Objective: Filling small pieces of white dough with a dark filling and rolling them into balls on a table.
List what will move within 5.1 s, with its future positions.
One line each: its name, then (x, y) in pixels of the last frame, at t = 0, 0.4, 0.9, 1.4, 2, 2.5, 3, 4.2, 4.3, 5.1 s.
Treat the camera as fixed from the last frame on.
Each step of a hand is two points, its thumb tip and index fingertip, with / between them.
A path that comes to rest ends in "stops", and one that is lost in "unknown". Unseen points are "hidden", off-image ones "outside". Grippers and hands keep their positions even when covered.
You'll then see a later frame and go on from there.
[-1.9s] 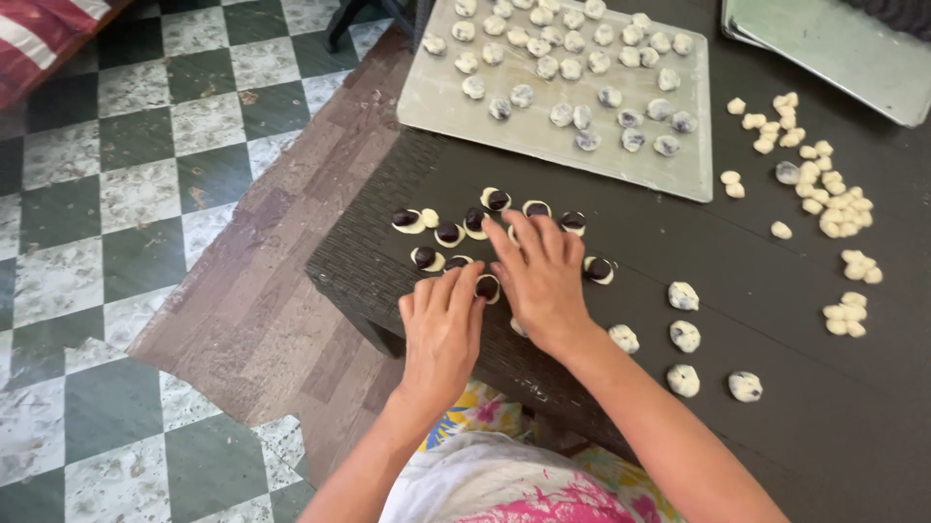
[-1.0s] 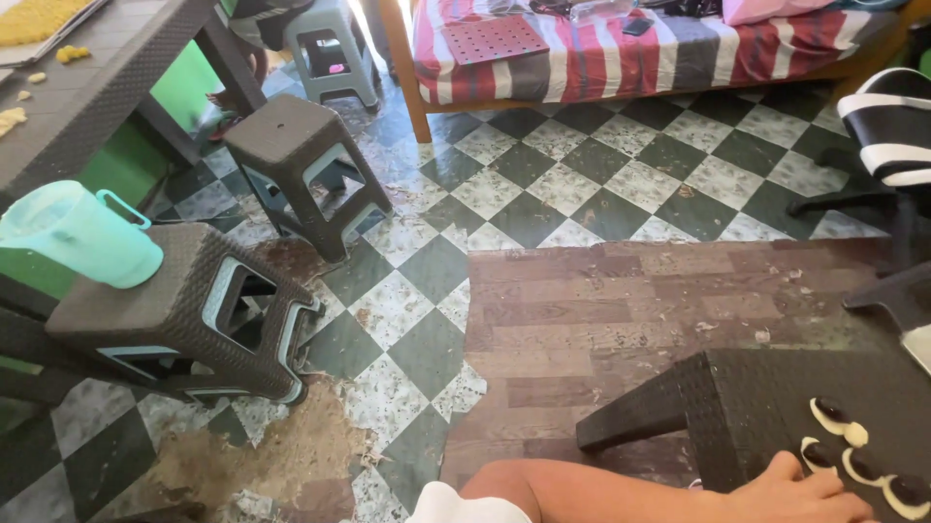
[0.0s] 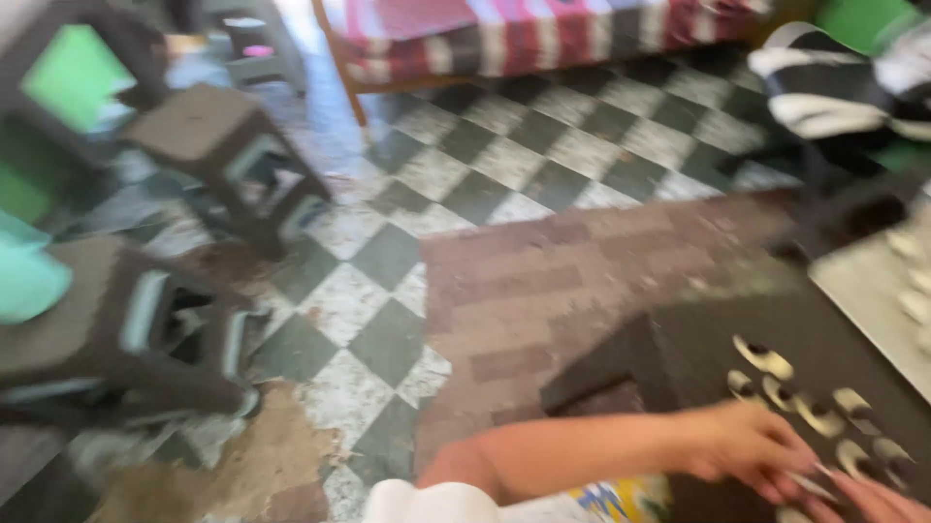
white dough piece with dark filling: (815, 487) (797, 487) (772, 487) stops
white dough piece with dark filling: (769, 431) (769, 431) (769, 431) (769, 431) (775, 438) (768, 442) (762, 446) (799, 452) (798, 451) (793, 446)
left hand: (810, 462)/(817, 471) (780, 473)/(850, 452) (784, 485)/(798, 462) (797, 484)/(815, 472) (790, 422)/(808, 414) (777, 442)/(800, 412) (777, 456)/(788, 443) (809, 442)/(883, 405) (821, 439)/(895, 418) (813, 449)/(825, 446)
right hand: (815, 483)/(842, 469) (788, 490)/(821, 481) (781, 504)/(802, 500) (799, 491)/(803, 491) (851, 407)/(858, 394) (773, 436)/(768, 436) (804, 452)/(809, 442) (809, 452)/(836, 447) (822, 444)/(837, 454) (818, 442)/(821, 450)

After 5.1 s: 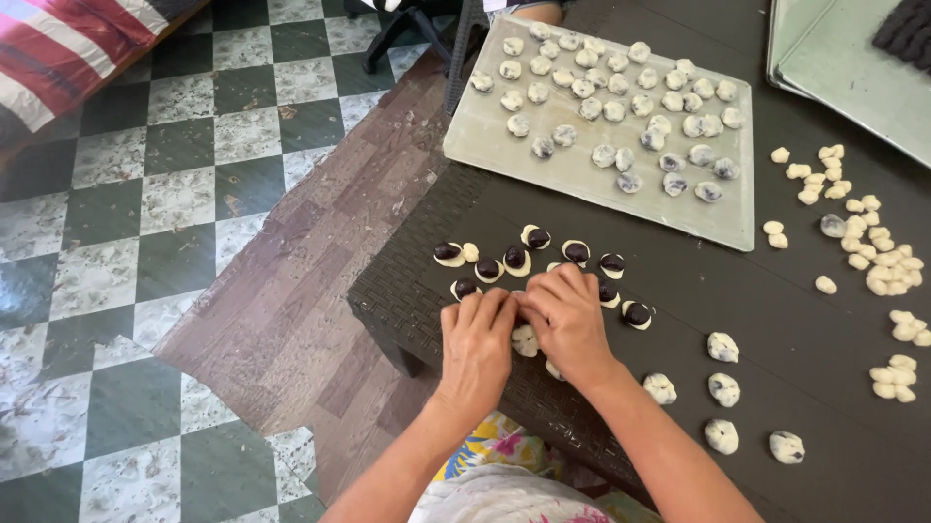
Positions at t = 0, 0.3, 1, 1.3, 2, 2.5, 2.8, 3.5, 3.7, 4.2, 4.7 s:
white dough piece with dark filling: (464, 289) (464, 289) (468, 290) (472, 296) (469, 307) (477, 301) (479, 302) (469, 303) (466, 304) (474, 305) (479, 306)
left hand: (510, 315)/(516, 303) (509, 317)/(505, 298) (464, 292)/(458, 267) (470, 301)/(464, 286) (468, 319)/(463, 301) (485, 308)/(485, 291) (472, 292)/(480, 281) (463, 305)/(473, 260) (457, 310)/(457, 269) (458, 318)/(461, 296) (422, 313)/(412, 307)
right hand: (514, 298)/(519, 303) (534, 314)/(536, 306) (482, 238)/(486, 224) (466, 254)/(475, 235) (471, 315)/(470, 287) (469, 316)/(478, 284) (472, 294)/(471, 291) (464, 307)/(479, 303) (471, 309)/(477, 300) (467, 309)/(478, 310) (408, 282)/(400, 223)

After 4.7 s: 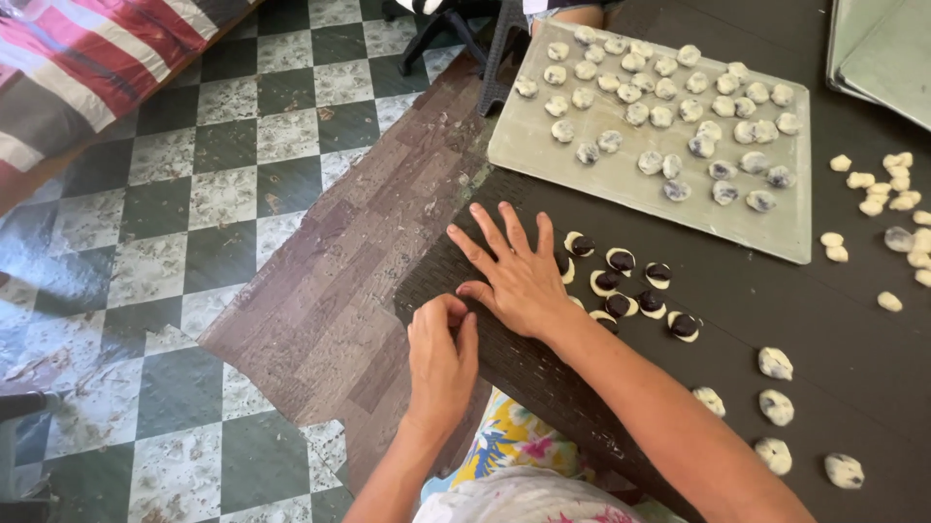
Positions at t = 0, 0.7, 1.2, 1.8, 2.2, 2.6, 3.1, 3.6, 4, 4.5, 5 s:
filled white dough ball: (775, 363) (775, 363) (775, 363) (775, 363) (775, 363) (775, 363) (775, 363) (775, 363) (775, 363) (786, 378) (796, 11)
filled white dough ball: (775, 407) (775, 407) (775, 407) (775, 407) (775, 407) (775, 407) (775, 407) (775, 407) (775, 407) (772, 409) outside
filled white dough ball: (708, 401) (708, 401) (708, 401) (708, 401) (708, 401) (706, 406) (703, 412) (907, 50) hidden hidden hidden
filled white dough ball: (660, 385) (660, 385) (660, 385) (653, 383) (717, 207) (712, 130) hidden hidden hidden hidden hidden
white dough piece with dark filling: (570, 347) (570, 347) (570, 347) (577, 348) (609, 223) hidden hidden hidden hidden hidden hidden
white dough piece with dark filling: hidden (556, 319) (705, 45) (631, 147) stops
white dough piece with dark filling: (522, 312) (528, 315) (535, 234) (543, 145) stops
left hand: (471, 317)/(461, 311) (544, 314)/(535, 306) (543, 95)/(580, 62) (576, 344)/(568, 328) (599, 223)/(606, 213) (603, 132)/(607, 131) (622, 376)/(633, 365) (669, 54)/(683, 45) (655, 192)/(669, 176) (780, 360)/(784, 354) (756, 10)/outside
right hand: (458, 286)/(450, 228) (566, 324)/(578, 316) (721, 13)/(711, 40) (650, 394)/(652, 369) (721, 224)/(716, 207) (702, 160)/(704, 144) (709, 413)/(706, 388) (886, 46)/(911, 18) (770, 226)/(775, 212) (776, 419)/(784, 400) outside

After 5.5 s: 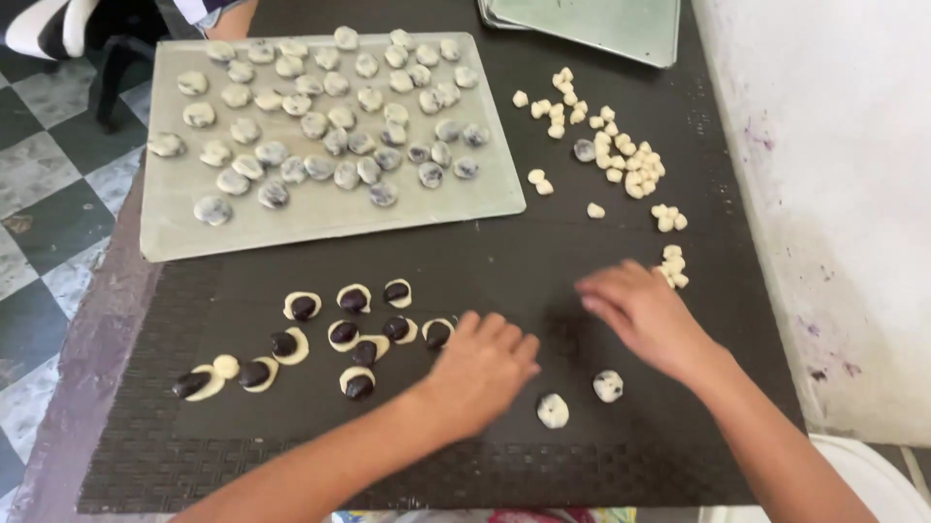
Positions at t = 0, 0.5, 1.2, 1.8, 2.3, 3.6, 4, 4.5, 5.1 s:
filled white dough ball: (553, 411) (535, 423) hidden hidden hidden hidden hidden hidden hidden
filled white dough ball: (608, 386) (567, 378) (444, 162) hidden hidden hidden hidden hidden hidden
white dough piece with dark filling: (438, 334) (438, 334) (438, 334) (443, 335) (453, 341) hidden (516, 382) stops
left hand: (537, 367)/(523, 355) (533, 421)/(537, 398) (365, 247)/(365, 237) (440, 347)/(432, 306) (444, 343)/(435, 344) (513, 412)/(537, 365) (504, 400)/(514, 393) (422, 375)/(432, 348) (403, 351)/(402, 335)
right hand: (586, 303)/(579, 290) (561, 391)/(560, 374) (442, 191)/(436, 184) (442, 326)/(440, 328) (447, 353)/(448, 343) (524, 388)/(524, 397) (518, 398)/(539, 403) (485, 344)/(480, 296) (406, 322)/(401, 319)

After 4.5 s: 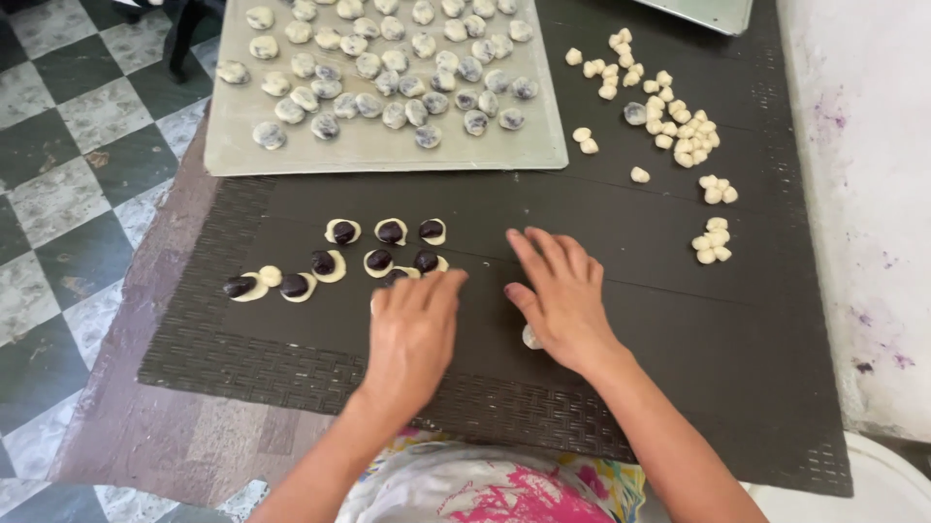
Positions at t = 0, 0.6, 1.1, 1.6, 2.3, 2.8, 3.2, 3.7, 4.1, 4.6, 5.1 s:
white dough piece with dark filling: hidden (439, 268) (437, 274) (498, 282) (581, 316) (577, 305) (585, 310) (584, 311) (575, 313) stops
left hand: (450, 301)/(462, 276) (434, 284)/(434, 269) (439, 287)/(424, 266) (502, 287)/(504, 280) (587, 303)/(587, 304) (561, 314)/(574, 272) (570, 317)/(571, 311) (577, 320)/(575, 308) (538, 306)/(556, 278) (386, 327)/(379, 304) (387, 326)/(375, 300)
right hand: (514, 282)/(514, 236) (439, 258)/(434, 254) (439, 288)/(434, 263) (493, 299)/(501, 269) (587, 316)/(592, 313) (586, 313)/(592, 299) (574, 315)/(583, 307) (581, 327)/(590, 328) (585, 263)/(585, 243) (389, 294)/(386, 297) (379, 326)/(370, 319)

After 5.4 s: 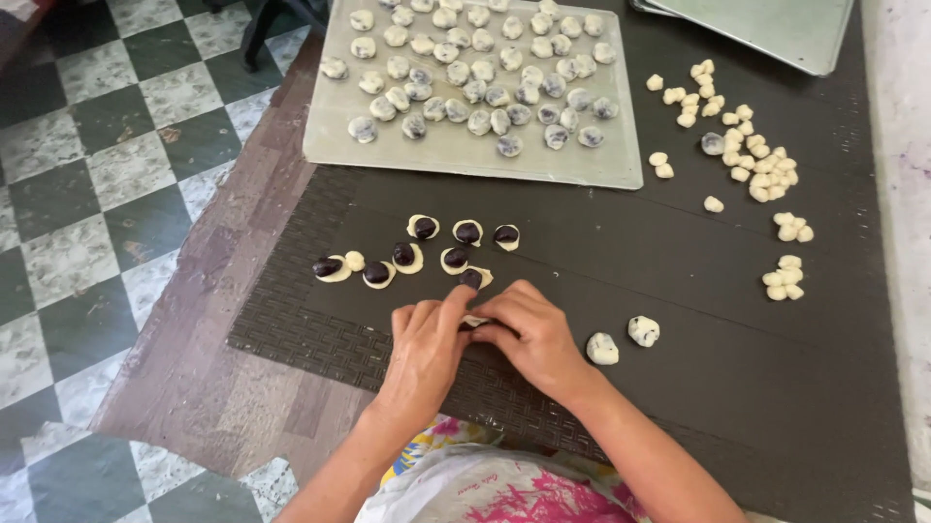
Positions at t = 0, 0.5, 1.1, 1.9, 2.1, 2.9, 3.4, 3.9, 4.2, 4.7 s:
white dough piece with dark filling: (471, 321) (540, 327) (530, 353) (524, 354) stops
white dough piece with dark filling: (473, 278) (473, 278) (473, 278) (473, 278) (473, 278) (476, 274) (485, 294) (568, 293) (570, 310) (562, 305)
left hand: (467, 335)/(469, 294) (536, 326)/(537, 329) (538, 342)/(542, 341) (516, 359)/(527, 344) (500, 358)/(515, 330) (483, 294)/(476, 256) (487, 295)/(480, 274) (572, 290)/(566, 289) (562, 292)/(567, 287) (556, 307)/(564, 257)
right hand: (467, 330)/(470, 316) (532, 338)/(542, 322) (542, 366)/(545, 366) (530, 348)/(532, 349) (519, 325)/(516, 297) (479, 264)/(482, 263) (484, 302)/(491, 293) (570, 303)/(578, 287) (574, 327)/(579, 298) (554, 317)/(565, 301)

